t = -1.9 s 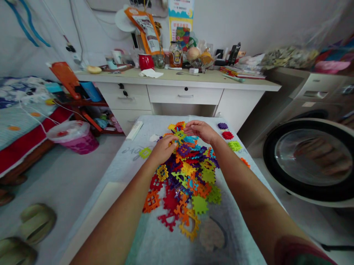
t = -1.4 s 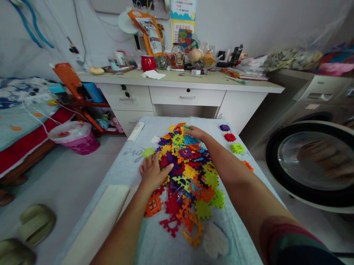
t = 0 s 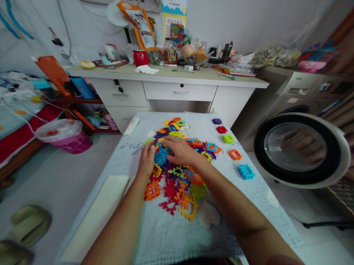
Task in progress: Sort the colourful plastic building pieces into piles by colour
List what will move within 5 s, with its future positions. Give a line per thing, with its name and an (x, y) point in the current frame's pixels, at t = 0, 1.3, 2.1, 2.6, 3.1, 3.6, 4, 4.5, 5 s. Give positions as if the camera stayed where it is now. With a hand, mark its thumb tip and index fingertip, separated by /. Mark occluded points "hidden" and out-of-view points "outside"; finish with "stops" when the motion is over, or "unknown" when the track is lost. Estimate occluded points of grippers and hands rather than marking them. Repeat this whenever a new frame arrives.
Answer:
heap of colourful plastic pieces: (178, 163) (181, 162) (177, 159) (178, 155) (178, 153) stops
left hand: (153, 147)/(153, 142) (179, 169)/(178, 158) (187, 200)/(188, 165) (187, 188)/(186, 160) (183, 167)/(181, 150) (175, 209)/(176, 170) (179, 184)/(176, 162) (181, 168)/(177, 155) (159, 155)/(155, 151)
right hand: (168, 156)/(158, 144) (201, 159)/(199, 153) (200, 161)/(196, 151) (205, 160)/(199, 150) (211, 153)/(211, 144) (213, 152)/(210, 144) (208, 154)/(205, 148) (209, 152)/(207, 144) (210, 150)/(207, 147)

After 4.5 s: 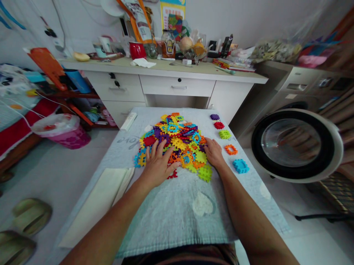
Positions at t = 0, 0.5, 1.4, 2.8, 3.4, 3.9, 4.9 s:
orange plastic piece: hidden (205, 142) (209, 147) (231, 148) stops
left hand: (177, 162)/(173, 149) (156, 150)/(151, 145) stops
right hand: (206, 146)/(203, 139) (206, 144)/(203, 142) (207, 149)/(212, 143) (228, 151)/(235, 146) (229, 151)/(236, 146) (229, 150)/(237, 145) (203, 147)/(203, 139)

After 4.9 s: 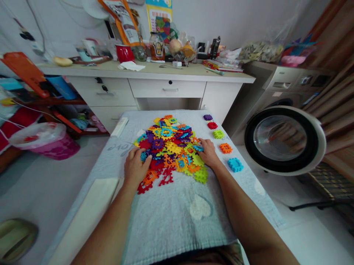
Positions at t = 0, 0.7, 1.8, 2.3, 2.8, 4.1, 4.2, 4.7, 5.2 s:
light blue plastic piece: (198, 147) (213, 143) (236, 162) stops
lime green plastic piece: hidden hidden (198, 160) (198, 160) (200, 161) (221, 130) (221, 131) (218, 132) (217, 134)
right hand: (197, 149)/(198, 140) (211, 147)/(212, 143) (230, 165)/(240, 160) (222, 159)/(226, 149) (201, 160)/(199, 159) (220, 134)/(224, 130) (220, 133)/(224, 131) (217, 134)/(222, 133) (195, 151)/(195, 145)

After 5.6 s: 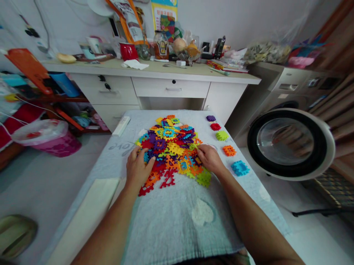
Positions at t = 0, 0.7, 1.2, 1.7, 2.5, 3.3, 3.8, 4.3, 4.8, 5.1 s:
lime green plastic frame piece: (194, 148) (197, 147) (204, 142) (223, 133) stops
red plastic piece: hidden hidden hidden hidden hidden (180, 145) (179, 146) (180, 146) (209, 122) (220, 119)
small turquoise plastic piece: (147, 157) (147, 157) (147, 158) (148, 157) (146, 157) (143, 154) (143, 154) (143, 154) (144, 153) (140, 146)
right hand: (197, 150)/(197, 156) (196, 152)/(199, 146) (203, 146)/(207, 140) (224, 135)/(228, 133) (203, 154)/(202, 151) (183, 144)/(179, 142) (182, 150)/(181, 146) (180, 152)/(179, 145) (206, 128)/(208, 122) (216, 122)/(223, 120)

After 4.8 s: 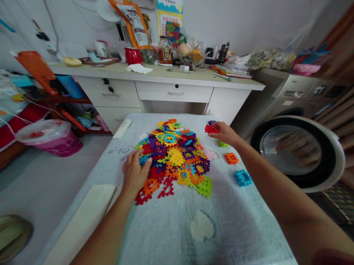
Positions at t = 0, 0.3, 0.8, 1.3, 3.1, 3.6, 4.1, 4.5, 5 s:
red plastic piece: (211, 129) (222, 125) (217, 131) hidden (217, 132) stops
purple plastic piece: hidden hidden hidden (192, 138) (195, 136) (197, 136) (214, 120) (212, 121) (212, 123)
small turquoise plastic piece: (144, 159) (140, 152) (141, 143) (140, 144) hidden (144, 144) stops
left hand: (149, 158)/(145, 151) (156, 163)/(149, 152) (145, 144)/(140, 143) (143, 146)/(140, 144) unknown
right hand: (208, 134)/(211, 128) (218, 128)/(225, 126) (214, 133)/(223, 129) (201, 132)/(203, 129) (193, 139)/(193, 136) (194, 141)/(195, 134) (213, 122)/(218, 120) (210, 123)/(218, 121) (207, 119)/(211, 117)

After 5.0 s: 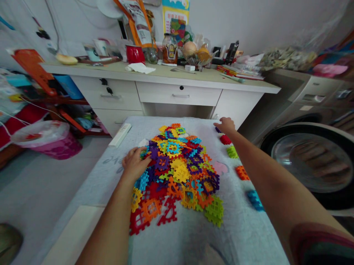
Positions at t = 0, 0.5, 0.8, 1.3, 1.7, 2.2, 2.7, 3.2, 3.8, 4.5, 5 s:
orange plastic frame piece: (191, 138) (190, 139) (191, 140) (221, 134) (249, 167) (245, 170) (247, 171) stops
light blue plastic frame piece: hidden hidden hidden (194, 144) (194, 144) (194, 144) (194, 144) (195, 144) (208, 154) (220, 158) (267, 194)
right hand: (214, 124)/(219, 122) (193, 141)/(192, 140) (192, 143)/(193, 138) (217, 138)/(220, 134) (246, 168)/(251, 166) (240, 172)/(252, 170) (228, 166)/(234, 159) (202, 150)/(195, 147) (213, 150)/(208, 151) (220, 164)/(221, 154) (265, 201)/(267, 186)

